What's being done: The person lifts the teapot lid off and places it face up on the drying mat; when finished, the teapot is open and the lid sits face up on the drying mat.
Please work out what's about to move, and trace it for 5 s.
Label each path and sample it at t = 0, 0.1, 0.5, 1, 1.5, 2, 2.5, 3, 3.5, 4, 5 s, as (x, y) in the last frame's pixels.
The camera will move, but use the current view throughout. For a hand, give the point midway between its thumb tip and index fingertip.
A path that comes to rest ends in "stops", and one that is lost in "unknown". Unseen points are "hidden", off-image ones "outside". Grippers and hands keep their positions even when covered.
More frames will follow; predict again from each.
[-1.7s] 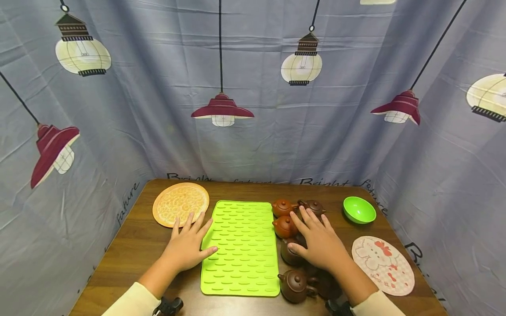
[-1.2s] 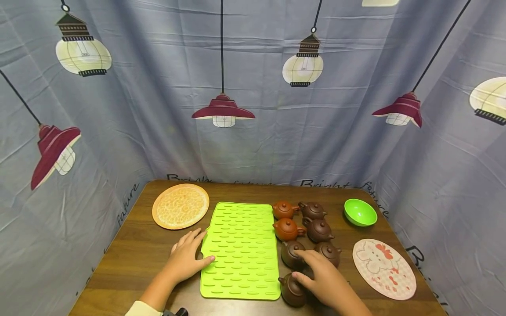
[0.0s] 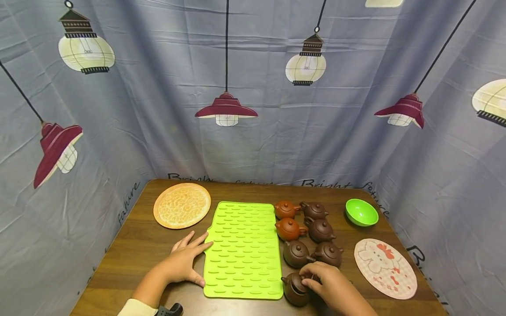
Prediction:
dark brown teapot lid: (299, 283) (299, 281) (292, 267) (282, 256) (264, 254) (245, 255) (226, 270) (220, 275) (217, 276) (218, 275) (223, 270)
right hand: (305, 282) (304, 279) (299, 266) (285, 256) (267, 253) (248, 256) (231, 271) (226, 276) (227, 279) (226, 282) (234, 276)

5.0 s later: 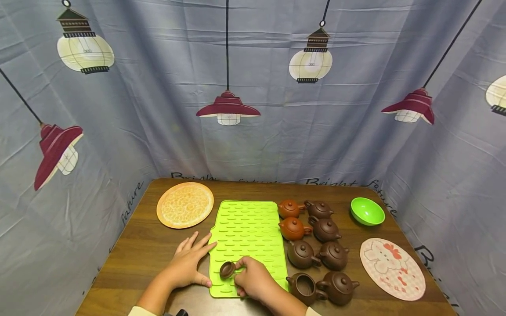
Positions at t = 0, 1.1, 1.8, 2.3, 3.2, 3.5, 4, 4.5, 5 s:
dark brown teapot lid: (342, 283) (342, 283) (342, 283) (341, 282) (336, 276) (326, 270) (315, 262) (288, 258) (263, 261)
right hand: (238, 276) (326, 260) (347, 281) (347, 286) (346, 278) (337, 273) (319, 263) (290, 258) (266, 263)

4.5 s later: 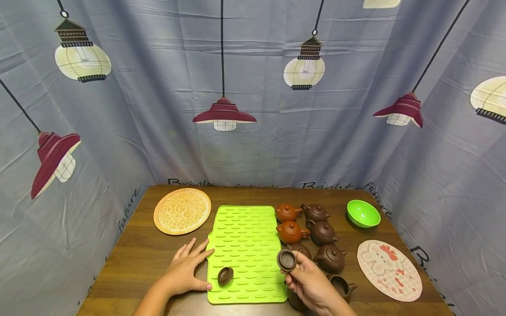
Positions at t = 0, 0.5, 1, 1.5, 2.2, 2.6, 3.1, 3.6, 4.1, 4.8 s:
dark brown teapot lid: (286, 261) (261, 265) (248, 276) (249, 277) (260, 276) stops
dark brown teapot lid: (300, 253) (300, 253) (300, 253) (300, 253) (300, 253) (300, 253) (299, 253) (299, 252) (298, 248) (291, 245)
right hand: (288, 261) (264, 266) (254, 280) (258, 283) (271, 262) (296, 249) (303, 254) (304, 254) (307, 246) (295, 244)

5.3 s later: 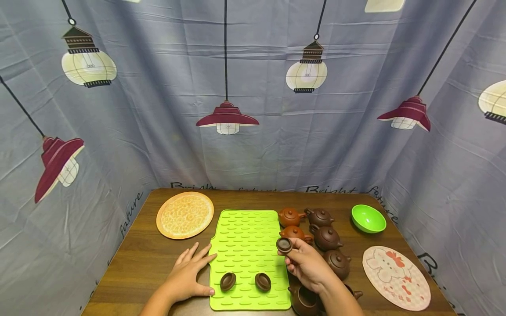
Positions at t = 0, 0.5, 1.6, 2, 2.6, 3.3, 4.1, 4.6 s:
dark brown teapot lid: (284, 245) (266, 244) (230, 257) (229, 260) stops
right hand: (286, 246) (268, 245) (235, 258) (235, 262) (243, 260) (280, 241) (335, 245) (342, 258)

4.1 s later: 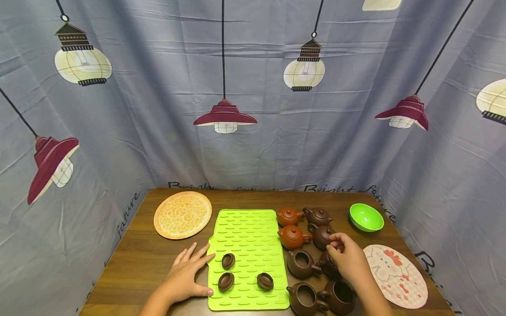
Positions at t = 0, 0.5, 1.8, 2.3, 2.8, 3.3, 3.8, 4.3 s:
dark brown teapot lid: (336, 258) (336, 258) (340, 246) (328, 245) (309, 244) (288, 243) (264, 248) (259, 256)
right hand: (333, 244) (341, 257) (345, 248) (332, 248) (313, 246) (291, 244) (269, 250) (266, 258)

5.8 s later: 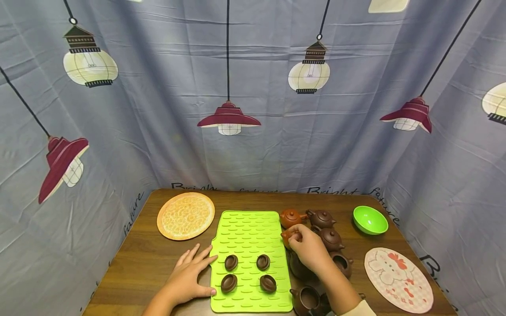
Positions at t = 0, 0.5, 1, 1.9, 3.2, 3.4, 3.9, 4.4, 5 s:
red-orange clay teapot lid: (295, 235) (297, 235) (297, 233) (297, 226) (255, 230) (250, 232) (239, 235) (232, 241) (232, 240)
right hand: (295, 236) (303, 237) (302, 235) (304, 229) (260, 234) (255, 235) (245, 239) (239, 244) (239, 244)

